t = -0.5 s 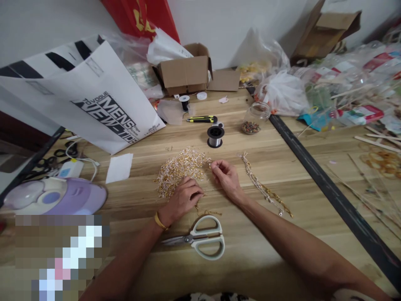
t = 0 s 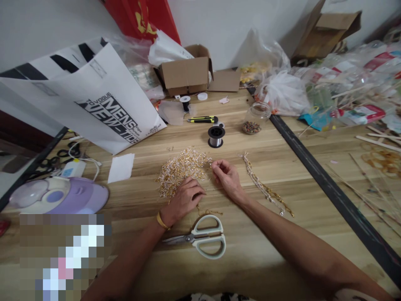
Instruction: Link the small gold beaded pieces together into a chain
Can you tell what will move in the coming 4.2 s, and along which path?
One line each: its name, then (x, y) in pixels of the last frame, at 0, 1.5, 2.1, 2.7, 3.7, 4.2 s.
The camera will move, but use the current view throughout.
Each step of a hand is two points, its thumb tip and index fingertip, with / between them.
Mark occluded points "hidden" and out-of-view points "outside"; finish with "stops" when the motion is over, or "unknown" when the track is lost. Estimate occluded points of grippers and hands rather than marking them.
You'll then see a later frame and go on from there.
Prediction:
left hand: (205, 194)/(206, 197) (204, 195)/(206, 197) (203, 194)/(204, 196) (195, 182)/(196, 183) (196, 182)/(197, 187) (182, 172)/(183, 176)
right hand: (212, 166)/(213, 169) (212, 166)/(213, 169) (211, 166)/(213, 169) (210, 168)/(210, 171) (200, 185)/(199, 187) (203, 179)/(202, 182)

